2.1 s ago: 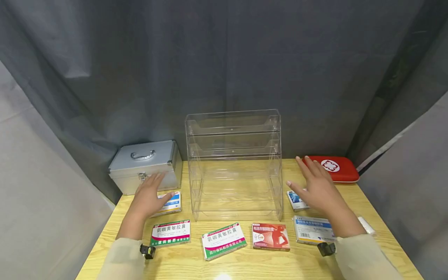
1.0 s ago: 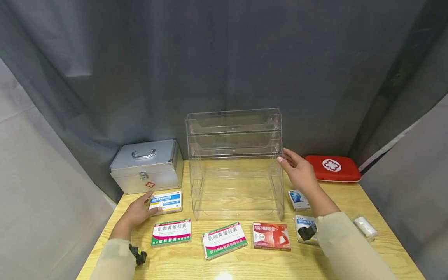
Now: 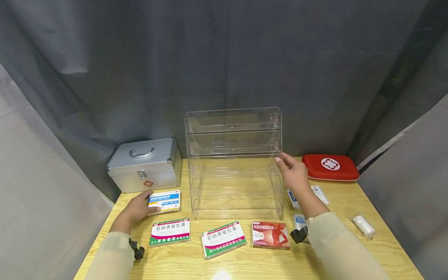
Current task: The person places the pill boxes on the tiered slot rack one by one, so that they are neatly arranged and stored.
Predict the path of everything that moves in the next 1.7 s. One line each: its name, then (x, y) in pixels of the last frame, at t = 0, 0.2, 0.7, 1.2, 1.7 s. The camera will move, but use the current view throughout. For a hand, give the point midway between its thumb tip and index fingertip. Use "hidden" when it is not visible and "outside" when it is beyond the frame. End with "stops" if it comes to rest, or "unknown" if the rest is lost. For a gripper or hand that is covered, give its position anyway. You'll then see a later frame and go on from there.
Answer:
white, blue and yellow pill box: (164, 202) (163, 202) (162, 202) (161, 199) (161, 179)
left hand: (165, 197) (165, 198) (160, 198) (155, 195) (152, 178)

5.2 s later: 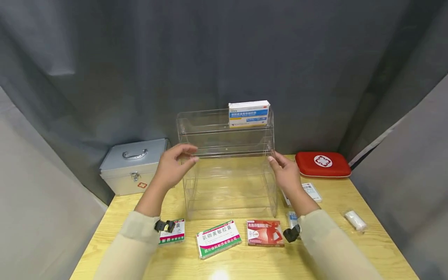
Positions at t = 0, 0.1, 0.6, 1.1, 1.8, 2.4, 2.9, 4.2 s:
white, green and magenta pill box: (170, 233) (170, 233) (170, 233) (165, 233) (151, 217) (149, 184) (178, 130) (202, 116)
left hand: (205, 155) (195, 169) (169, 217) (165, 230) (148, 218) (140, 190) (168, 136) (192, 110)

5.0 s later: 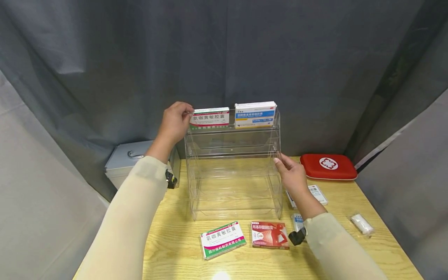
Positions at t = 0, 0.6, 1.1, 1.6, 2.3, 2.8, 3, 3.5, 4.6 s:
white pill box with blue head picture: (307, 196) (307, 196) (307, 196) (307, 196) (307, 196) (307, 197) (309, 196) (315, 191) (263, 135)
left hand: (199, 114) (197, 113) (197, 148) (197, 155) stops
right hand: (281, 155) (282, 155) (281, 155) (281, 155) (312, 187) (316, 194) (319, 194) (332, 192) (288, 134)

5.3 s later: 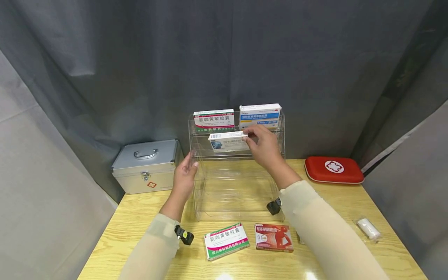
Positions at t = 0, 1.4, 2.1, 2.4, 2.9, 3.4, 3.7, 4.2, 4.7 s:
white pill box with blue head picture: (229, 142) (215, 145) stops
right hand: (250, 136) (239, 134) (301, 203) (329, 225) (333, 228) (332, 229) (333, 230) (332, 229) (331, 226)

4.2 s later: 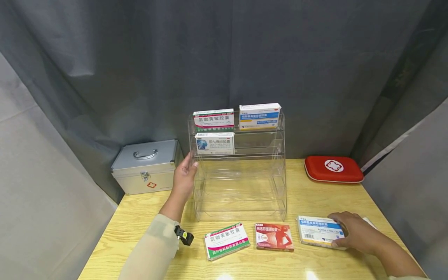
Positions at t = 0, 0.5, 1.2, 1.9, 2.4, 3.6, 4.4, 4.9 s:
white, blue and yellow pill box with barcode: (322, 233) (321, 231) (321, 229) (320, 188) (282, 131) (254, 138) stops
right hand: (332, 228) (332, 225) (335, 219) (341, 185) (305, 130) (271, 130) (271, 135) (292, 171)

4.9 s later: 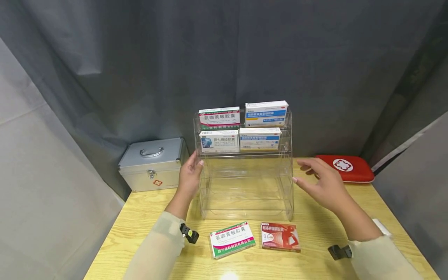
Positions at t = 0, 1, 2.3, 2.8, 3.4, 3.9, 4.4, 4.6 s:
red pill box: (281, 237) (280, 237) (283, 240) (284, 238) (278, 197) (245, 159) (229, 161) (225, 162)
right hand: (299, 171) (298, 231) (299, 233) (301, 230) (297, 194) (265, 158) (246, 156) (243, 157)

